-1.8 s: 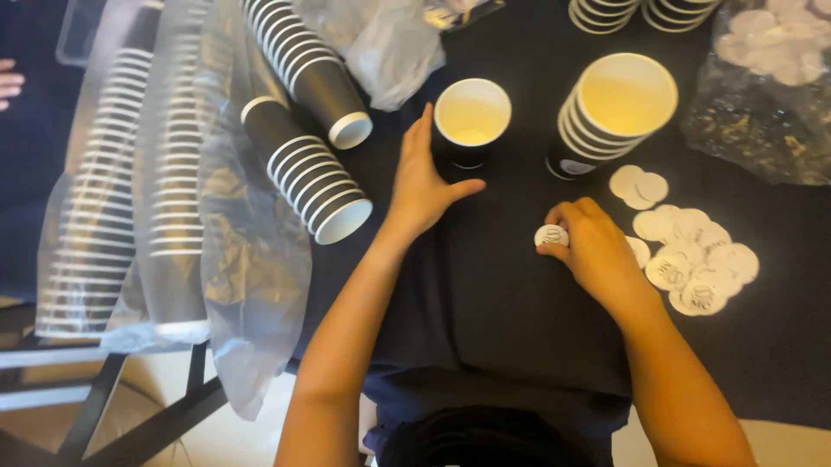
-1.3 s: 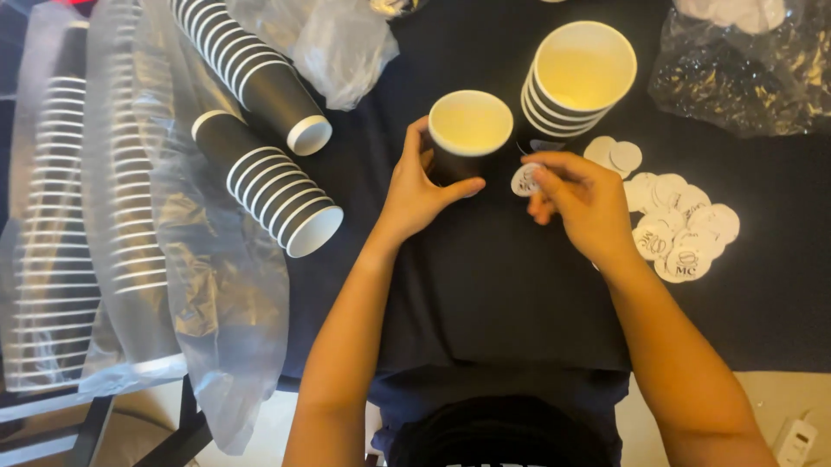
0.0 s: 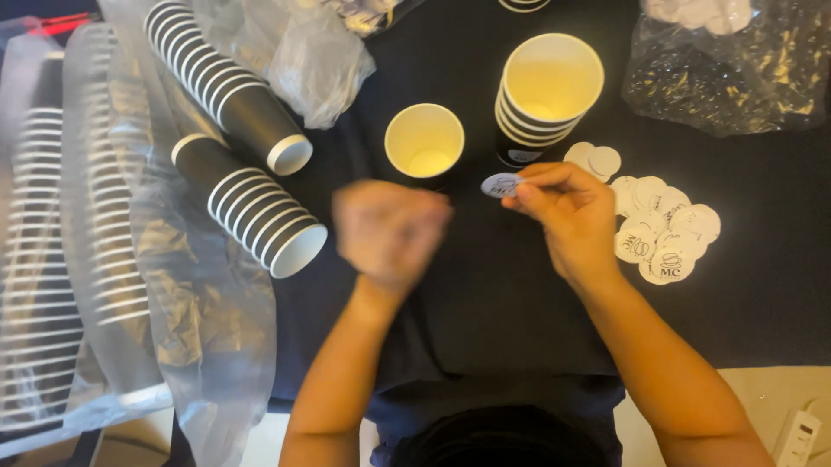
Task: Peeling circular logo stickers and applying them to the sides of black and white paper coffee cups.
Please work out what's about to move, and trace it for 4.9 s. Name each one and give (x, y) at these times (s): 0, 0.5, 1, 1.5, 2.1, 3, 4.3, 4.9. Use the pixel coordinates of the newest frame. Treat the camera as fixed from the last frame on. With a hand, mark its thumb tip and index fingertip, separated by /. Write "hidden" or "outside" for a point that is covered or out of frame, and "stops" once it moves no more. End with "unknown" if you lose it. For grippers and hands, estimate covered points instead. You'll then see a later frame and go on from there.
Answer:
left hand: (438, 198)/(425, 192) (491, 202)/(492, 194) (494, 206)/(495, 195) stops
right hand: (521, 186)/(527, 183) (503, 199)/(500, 191) (504, 200)/(502, 193) (503, 200)/(500, 192) (503, 200)/(500, 192) (501, 202)/(499, 193) (501, 200)/(499, 194) (506, 199)/(509, 199)

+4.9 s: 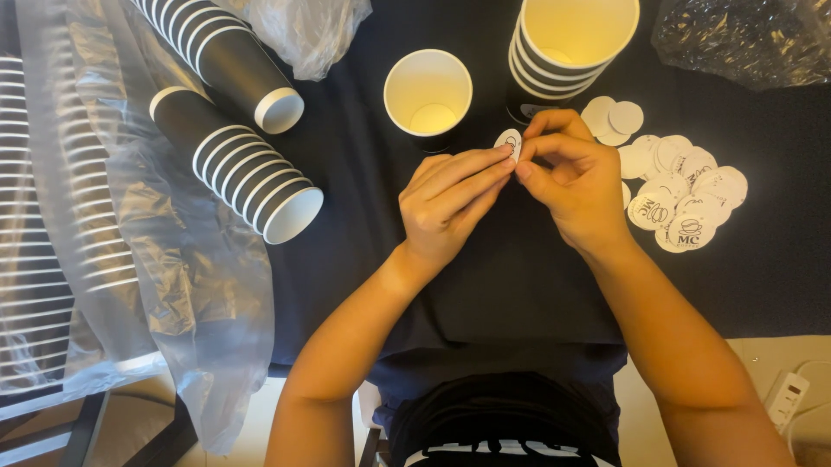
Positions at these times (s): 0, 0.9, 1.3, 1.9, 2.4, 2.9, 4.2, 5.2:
round logo sticker: (509, 145) (504, 142) (504, 142) (501, 142) (509, 145) (506, 162) (499, 163) (488, 174)
left hand: (509, 171)/(511, 160) (507, 170)/(509, 158) (506, 169)/(508, 157) (504, 166)/(507, 157) (510, 171)/(510, 159) (502, 168)/(500, 162) (475, 161)/(473, 159) (492, 177)/(468, 182)
right hand: (519, 159)/(522, 160) (513, 161)/(511, 153) (513, 161)/(511, 152) (513, 160)/(513, 150) (518, 159)/(519, 159) (509, 171)/(514, 168) (615, 151)/(622, 142) (501, 184)/(510, 166)

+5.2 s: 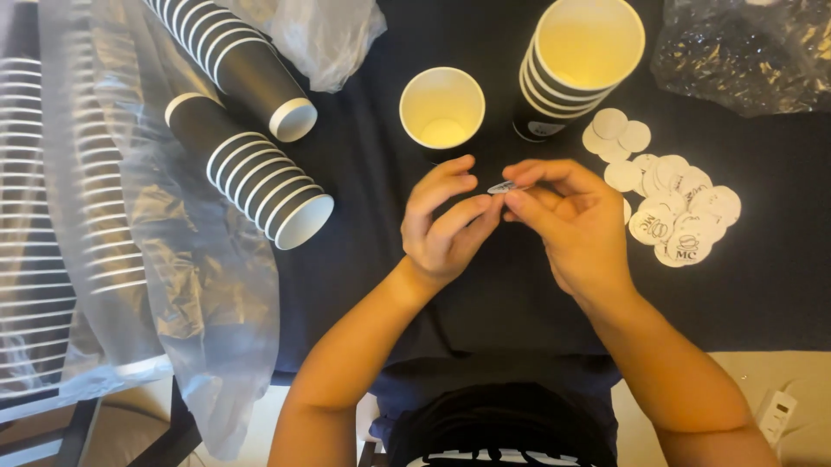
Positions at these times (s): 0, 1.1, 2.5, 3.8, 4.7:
black paper cup: (441, 115) (441, 115) (486, 157) (485, 155) (487, 150)
round logo sticker: (501, 187) (483, 189) (493, 171) (493, 172) (484, 156)
left hand: (505, 189)/(484, 193) (497, 219)/(421, 158) (476, 150)/(483, 135) (476, 149)/(479, 130) (459, 138)/(490, 141)
right hand: (512, 197)/(521, 180) (502, 190)/(504, 189) (514, 169)/(520, 174) (511, 169)/(517, 170) (467, 196)/(513, 135)

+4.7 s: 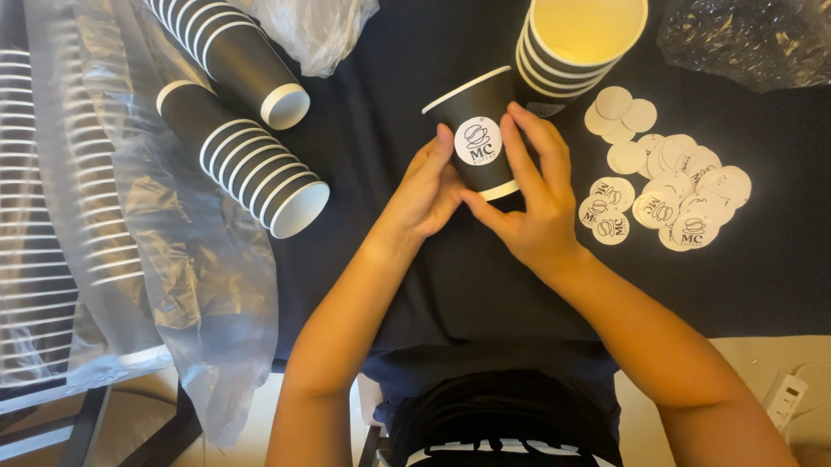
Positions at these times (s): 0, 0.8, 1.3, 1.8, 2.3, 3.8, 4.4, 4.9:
black paper cup: (480, 134) (486, 141) (536, 89) (595, 27) stops
round logo sticker: (478, 140) (487, 195) hidden hidden hidden hidden hidden hidden
short stack of black paper cups: (239, 156) (239, 156) (239, 156) (247, 152) (241, 166) (254, 166) stops
black paper cup: hidden hidden (316, 193) (309, 198) (261, 228) (440, 102) stops
round logo sticker: (610, 227) (610, 227) (610, 227) (610, 227) (610, 227) (512, 153) (514, 132) (517, 138)
left hand: (453, 122)/(486, 125) (446, 194)/(454, 109) (325, 123)/(278, 94) (274, 216)/(269, 196) (208, 238)/(218, 232) (488, 151)/(482, 148) (516, 153)/(519, 140) (518, 160)/(521, 147)
right hand: (460, 182)/(506, 118) (475, 204)/(546, 97) unknown

